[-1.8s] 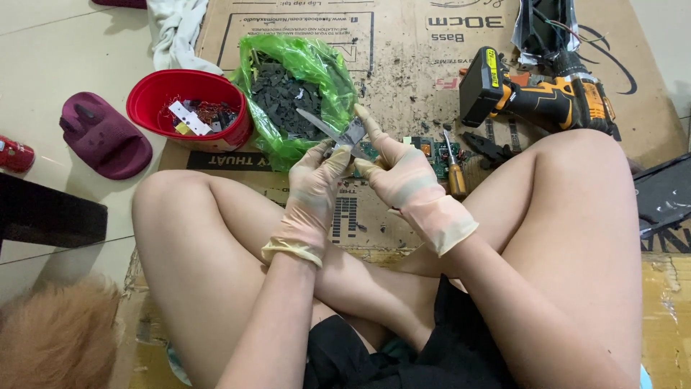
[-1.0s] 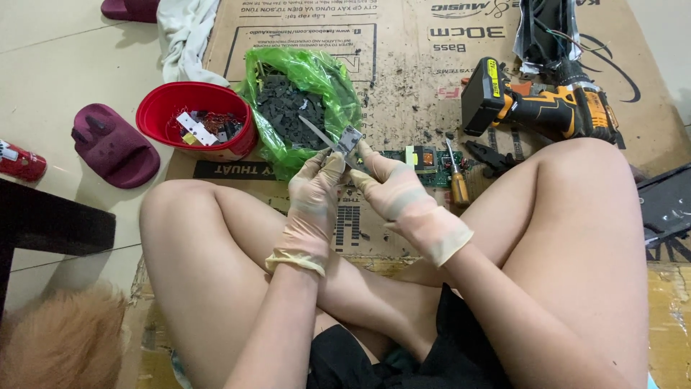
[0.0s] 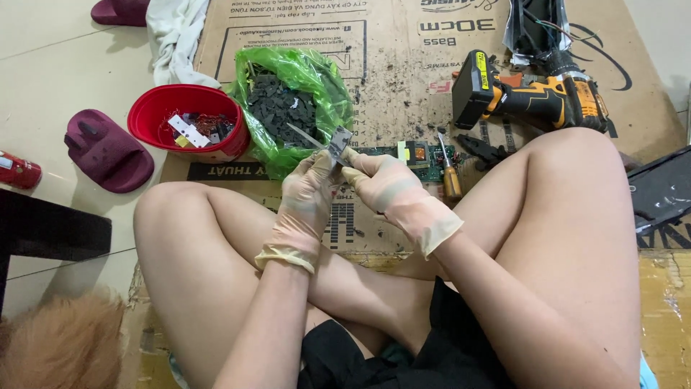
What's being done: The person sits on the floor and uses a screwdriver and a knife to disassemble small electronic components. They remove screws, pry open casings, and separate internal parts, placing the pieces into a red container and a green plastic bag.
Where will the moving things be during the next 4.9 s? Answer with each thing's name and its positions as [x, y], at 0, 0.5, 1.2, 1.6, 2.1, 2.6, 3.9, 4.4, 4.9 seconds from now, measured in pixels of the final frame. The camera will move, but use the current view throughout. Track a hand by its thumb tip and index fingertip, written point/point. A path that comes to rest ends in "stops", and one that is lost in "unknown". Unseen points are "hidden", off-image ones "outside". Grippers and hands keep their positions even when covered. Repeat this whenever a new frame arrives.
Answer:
steel-bladed knife: [322, 145] [302, 131] [305, 105] [285, 107] [298, 121] [301, 123] [314, 124] [317, 120] [313, 129]
small silver metal component: [338, 145] [320, 125] [297, 117] [301, 113] [296, 111] [296, 110] [292, 107] [293, 113] [296, 112]
left hand: [327, 151]/[325, 152] [314, 131]/[310, 132] [288, 112]/[289, 120] [297, 113]/[292, 118] [288, 110]/[289, 120] [285, 108]/[285, 121] [286, 109]/[285, 115] [288, 115]/[285, 121] [288, 113]/[285, 121]
right hand: [345, 173]/[347, 161] [328, 162]/[327, 98] [323, 116]/[317, 127] [311, 125]/[318, 129] [306, 132]/[316, 144] [315, 140]/[320, 141] [337, 139]/[341, 149] [341, 135]/[346, 142] [332, 141]/[337, 147]

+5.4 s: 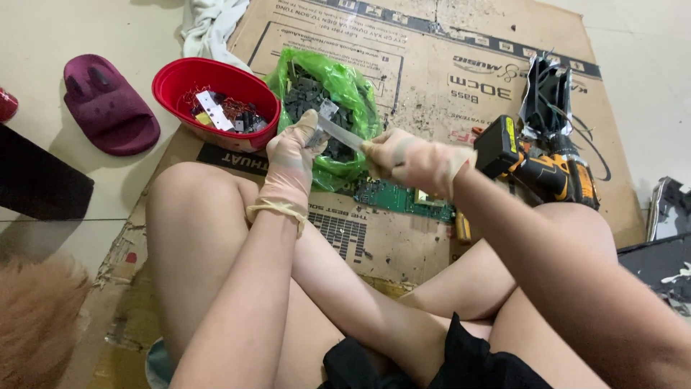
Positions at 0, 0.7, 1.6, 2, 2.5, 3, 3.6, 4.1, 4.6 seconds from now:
steel-bladed knife: [347, 137] [339, 138] [350, 115] [345, 108] [338, 128] [339, 119] stops
small silver metal component: [324, 116] [321, 123] [313, 103] [301, 108] [322, 101] [330, 112] stops
left hand: [315, 114]/[311, 118] [312, 119]/[308, 129] [316, 98]/[306, 111] [322, 102]/[302, 109] [328, 102]/[315, 110] [319, 104]/[316, 119] [324, 103]/[313, 116] stops
right hand: [370, 145]/[364, 169] [358, 154]/[357, 161] [368, 136]/[369, 140] [353, 141]/[354, 139] [348, 142]/[344, 143] [341, 130]/[339, 128] [346, 123]/[346, 132] [347, 138]/[347, 136] [349, 125]/[346, 126]

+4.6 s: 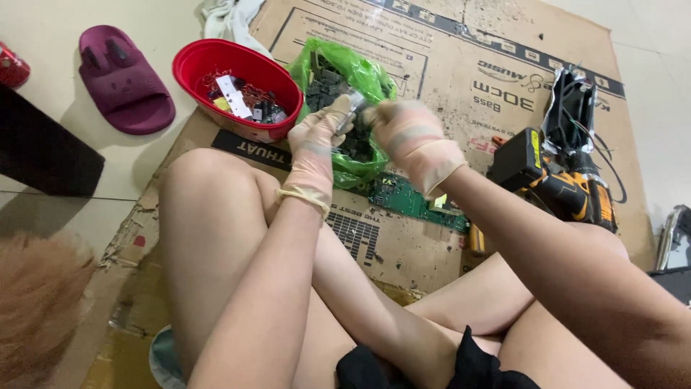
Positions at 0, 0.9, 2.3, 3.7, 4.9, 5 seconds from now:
small silver metal component: [351, 108] [348, 108] [338, 103] [345, 112] [348, 117] [350, 116]
left hand: [347, 100]/[337, 112] [346, 100]/[340, 114] [333, 95]/[327, 109] [346, 99]/[330, 113] [348, 103]/[333, 117] [353, 105]/[336, 117]
right hand: [372, 122]/[368, 123] [367, 135]/[372, 137] [362, 126]/[365, 144] [356, 130]/[360, 135] [370, 132]/[372, 144] [369, 130]/[365, 135]

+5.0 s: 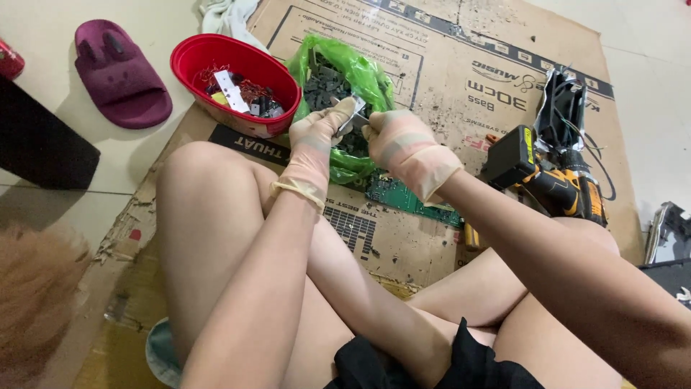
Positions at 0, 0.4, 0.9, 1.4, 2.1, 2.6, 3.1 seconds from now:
steel-bladed knife: [362, 118] [363, 115] [359, 115] [355, 112] [364, 116] [364, 122] [386, 138]
right hand: [371, 126]/[366, 132] [366, 117]/[362, 128] [374, 124]/[365, 129] [369, 130]/[367, 136] [377, 127]/[369, 131] [371, 136]/[365, 138] [403, 160]/[395, 168]

